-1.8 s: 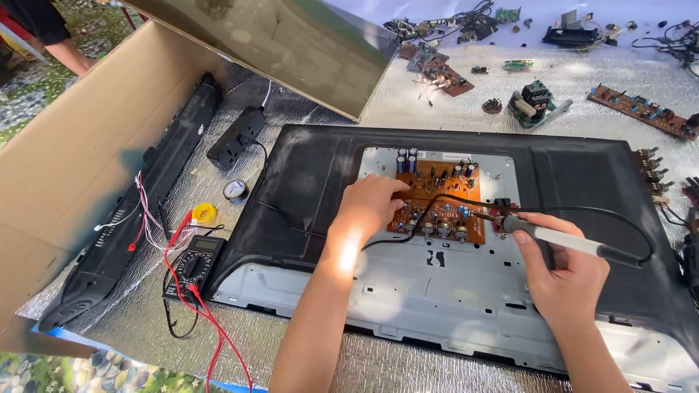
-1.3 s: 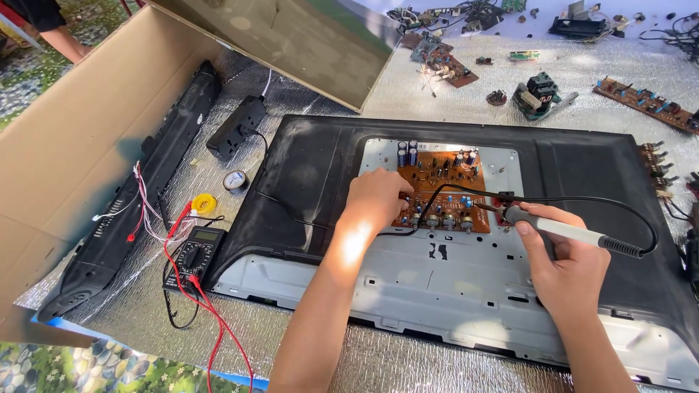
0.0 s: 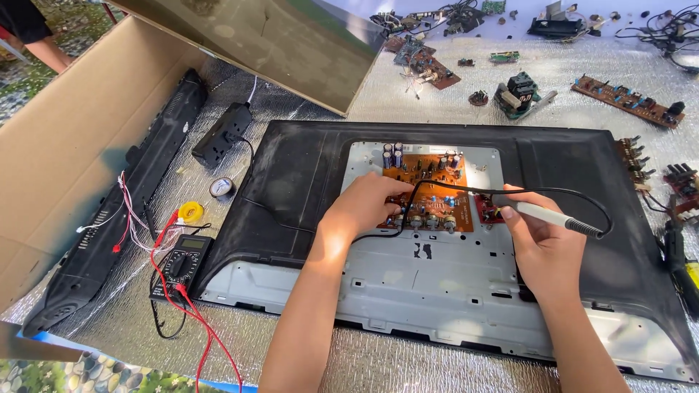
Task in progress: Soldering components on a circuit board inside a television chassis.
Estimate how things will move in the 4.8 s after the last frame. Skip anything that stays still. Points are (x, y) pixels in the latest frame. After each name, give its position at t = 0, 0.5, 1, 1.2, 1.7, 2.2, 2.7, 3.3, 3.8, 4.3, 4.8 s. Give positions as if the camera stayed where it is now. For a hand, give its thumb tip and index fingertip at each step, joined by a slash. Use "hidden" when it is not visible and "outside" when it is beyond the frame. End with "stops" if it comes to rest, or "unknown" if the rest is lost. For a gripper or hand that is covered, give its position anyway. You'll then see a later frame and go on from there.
white-handled soldering iron: (535, 212) (546, 221) (539, 222) (533, 225) (551, 209) (559, 209) (557, 208) (556, 210) (549, 220) (508, 212) (546, 177)
left hand: (394, 208)/(410, 187) (391, 208)/(410, 188) (385, 203)/(409, 201) (383, 206)/(410, 202) (379, 202)/(412, 201) (381, 204)/(411, 200) (384, 202)/(413, 199) (387, 203)/(413, 202) (380, 204)/(412, 199) (389, 199)/(415, 201) (371, 204)/(414, 198)
right hand: (508, 211)/(509, 202) (512, 215)/(515, 206) (503, 220)/(507, 212) (500, 220)/(502, 214) (518, 208)/(519, 206) (526, 207)/(526, 204) (528, 205)/(527, 204) (527, 204)/(529, 206) (511, 214)/(518, 210) (480, 213)/(489, 207) (507, 181)/(514, 186)

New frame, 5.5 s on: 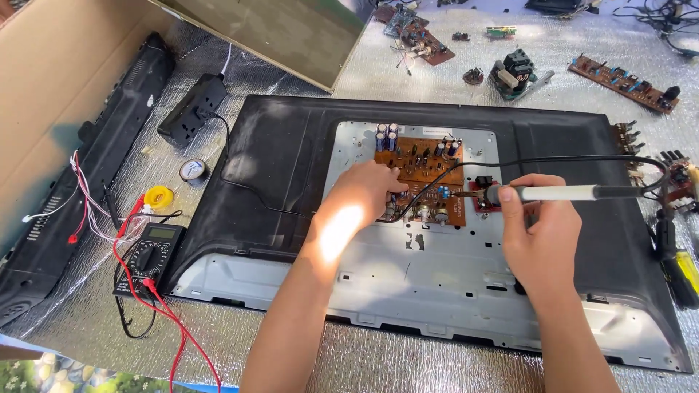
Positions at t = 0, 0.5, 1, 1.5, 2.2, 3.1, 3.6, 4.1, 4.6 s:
white-handled soldering iron: (548, 193) (557, 197) (559, 206) (556, 208) (545, 218) (510, 175) (467, 133) (595, 158) (583, 206)
left hand: (364, 191)/(405, 186) (360, 189)/(405, 187) (357, 190)/(405, 186) (364, 195)/(407, 186) (365, 191)/(404, 188) (379, 194)/(403, 189) stops
right hand: (506, 189)/(511, 192) (520, 190)/(524, 195) (520, 196)/(529, 195) (517, 198)/(523, 198) (503, 206)/(512, 203) (474, 181)/(487, 176) (455, 168)/(469, 167) (558, 160)/(560, 156) (543, 194)/(546, 197)

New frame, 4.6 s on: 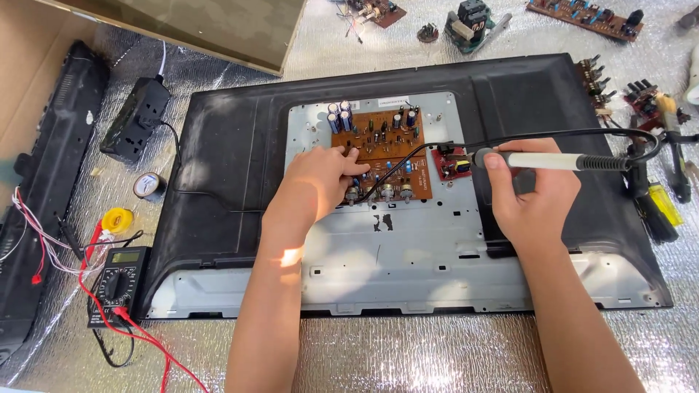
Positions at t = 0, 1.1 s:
white-handled soldering iron: (535, 160) (545, 179)
left hand: (339, 175)/(366, 166) (347, 148)/(359, 146)

